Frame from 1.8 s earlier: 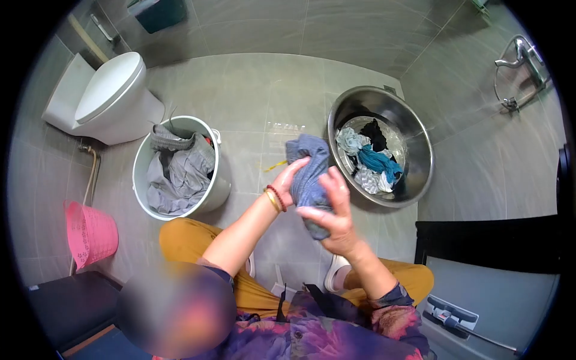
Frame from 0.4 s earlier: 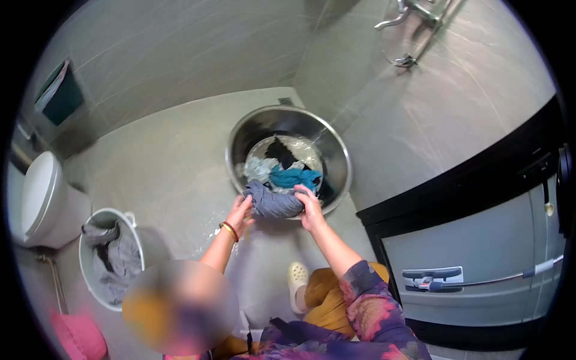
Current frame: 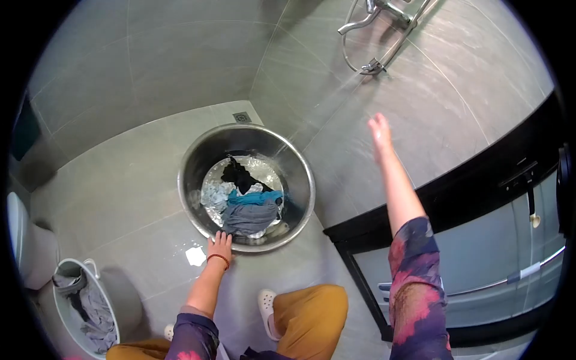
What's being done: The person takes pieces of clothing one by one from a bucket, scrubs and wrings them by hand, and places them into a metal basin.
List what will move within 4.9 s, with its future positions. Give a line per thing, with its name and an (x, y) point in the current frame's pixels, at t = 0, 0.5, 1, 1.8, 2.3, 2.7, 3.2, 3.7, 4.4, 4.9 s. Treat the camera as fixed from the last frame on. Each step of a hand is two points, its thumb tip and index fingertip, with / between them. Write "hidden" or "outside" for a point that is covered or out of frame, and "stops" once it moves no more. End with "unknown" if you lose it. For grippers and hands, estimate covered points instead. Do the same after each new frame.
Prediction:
light gray trousers: (92, 310) (92, 310) (92, 310) (92, 310) (92, 310) (94, 305) (65, 315) (85, 309) (156, 283) (152, 179)
right hand: (368, 119)/(376, 112) (379, 77)/(391, 69) (380, 85)/(378, 70) (266, 216)/(262, 207) (226, 255)/(221, 246) (221, 288)/(215, 278) (212, 291)/(207, 278) unknown

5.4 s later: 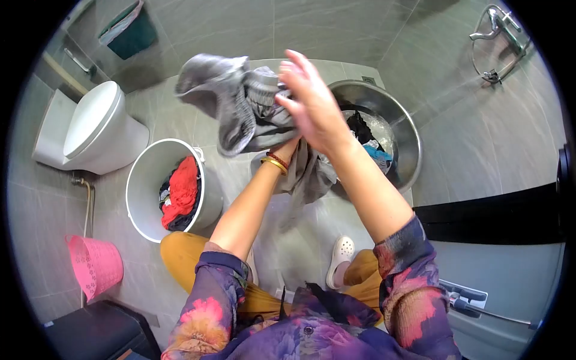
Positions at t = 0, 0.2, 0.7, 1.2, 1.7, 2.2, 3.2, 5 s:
light gray trousers: (261, 117) (284, 134) (297, 165) (282, 172) (294, 163) (295, 171) (338, 142) (338, 142)
red garment: (181, 191) (181, 191) (181, 191) (181, 191) (181, 191) (181, 191) (181, 191) (291, 197)
left hand: (304, 118)/(303, 108) (271, 104)/(279, 100) (269, 132)/(284, 124) (276, 144)/(276, 137) (322, 157)/(307, 144) (311, 170)/(310, 159) (216, 162)/(216, 153) (274, 175)/(288, 161)
right hand: (297, 74)/(293, 59) (364, 147)/(344, 148) (333, 161)/(316, 154) (314, 172)/(302, 163) (318, 165)/(310, 153) (314, 174)/(320, 164) (356, 169)/(353, 171) (308, 198)/(295, 191)

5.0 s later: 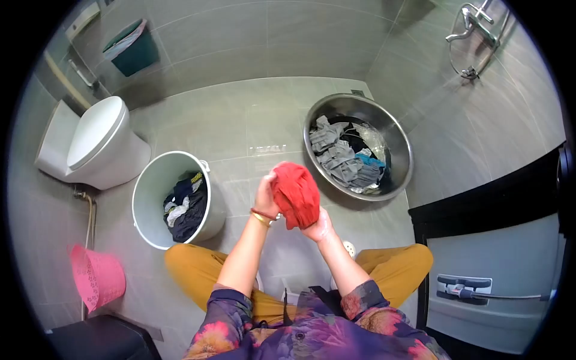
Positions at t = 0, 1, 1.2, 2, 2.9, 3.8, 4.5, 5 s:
red garment: (296, 194) (292, 193) (291, 191) (288, 203) (335, 170) (338, 148) stops
navy, gray and yellow patterned garment: (186, 188) (186, 188) (186, 188) (186, 188) (186, 188) (186, 188) (139, 158) (273, 169)
left hand: (281, 172)/(293, 160) (282, 175)/(298, 170) (298, 173)/(302, 179) (300, 181)/(301, 189) (267, 170)/(267, 170) (187, 188)/(166, 182) (129, 150)/(129, 145) (242, 151)/(256, 144)
right hand: (312, 197)/(299, 191) (312, 186)/(306, 176) (290, 208)/(283, 203) (293, 213)/(290, 210) (361, 168)/(350, 164) (330, 200)/(326, 202) (303, 201)/(297, 208) (272, 174)/(261, 161)

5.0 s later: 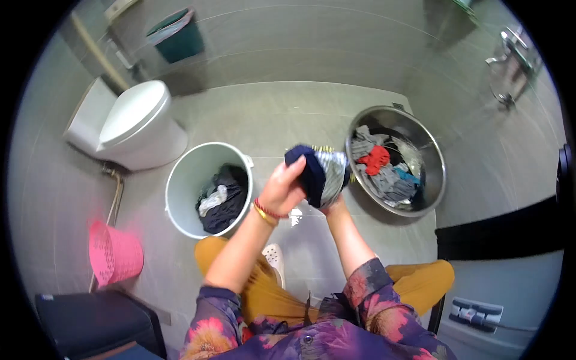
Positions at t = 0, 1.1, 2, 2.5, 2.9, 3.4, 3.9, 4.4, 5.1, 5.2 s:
navy, gray and yellow patterned garment: (319, 174) (340, 209) (335, 208) (336, 207) (324, 216) (400, 190) stops
small white cloth: (213, 200) (213, 200) (213, 200) (213, 200) (213, 200) (213, 200) (211, 200) (203, 185) (330, 200) (332, 205)
left hand: (297, 152)/(310, 147) (361, 203)/(362, 188) (352, 192)/(349, 186) (359, 193)/(354, 195) (346, 193)/(343, 194) (269, 156)/(268, 150) (228, 200)/(213, 185) (196, 174)/(199, 174) (328, 184)/(331, 178) (324, 178)/(327, 175)
right hand: (317, 179)/(307, 164) (369, 209)/(348, 208) (368, 199)/(359, 196) (353, 195)/(348, 194) (348, 208)/(341, 209) (421, 199)/(413, 205) (382, 212)/(377, 214) (366, 216)/(359, 219) (337, 192)/(326, 192) (346, 198)/(334, 196)

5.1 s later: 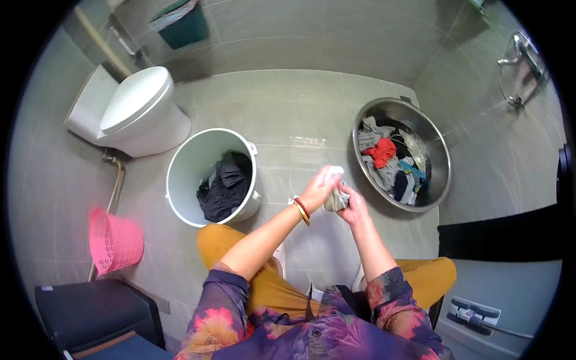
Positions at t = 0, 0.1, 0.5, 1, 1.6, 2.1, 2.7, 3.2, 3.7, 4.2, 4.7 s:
small white cloth: (336, 190) (337, 196) (340, 205) (346, 202) (341, 202) (342, 190) (376, 189) (416, 195) stops
large black garment: (227, 187) (227, 187) (227, 187) (227, 187) (227, 187) (227, 187) (227, 187) (227, 187) (227, 183) (194, 169) (187, 87)
left hand: (335, 174)/(338, 168) (331, 168)/(333, 164) (346, 174)/(350, 177) (360, 184)/(359, 174) (375, 186)/(379, 187) (372, 166)/(362, 171) (328, 156)/(326, 153) (221, 182)/(208, 168) (235, 184)/(222, 156) (180, 151)/(178, 141) (142, 45)/(147, 31)
right hand: (343, 182)/(332, 182) (352, 190)/(340, 186) (365, 199)/(353, 202) (366, 195)/(355, 189) (341, 208)/(334, 204) (333, 181)/(334, 176) (376, 189)/(371, 191) (395, 207)/(388, 210) (370, 211)/(368, 214) (357, 216)/(355, 218) (299, 196)/(316, 166)

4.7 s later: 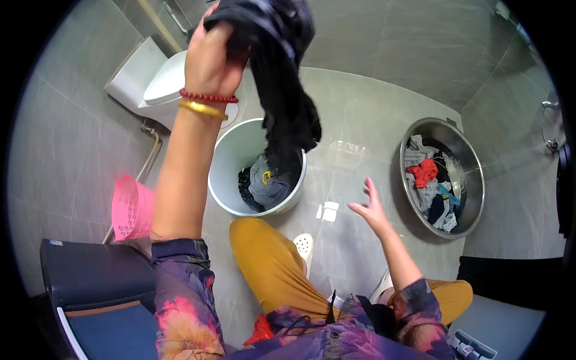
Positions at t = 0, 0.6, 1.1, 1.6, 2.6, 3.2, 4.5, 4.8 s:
large black garment: (281, 72) (390, 133) (393, 202) (381, 199) (394, 215) (379, 203) (401, 200) (398, 199)
left hand: (232, 16)/(237, 3) (366, 54)/(370, 47) (378, 166)/(373, 181) (389, 184)/(392, 187) (390, 193)/(396, 188) (392, 192)/(370, 168) (398, 182)/(405, 188) (410, 192)/(410, 188)
right hand: (350, 203)/(370, 176) (382, 183)/(381, 168) (393, 200)/(390, 188) (414, 217)/(403, 218) (410, 226)/(395, 216) (377, 223)/(380, 220) (394, 230)/(392, 222) (371, 243)/(372, 236)

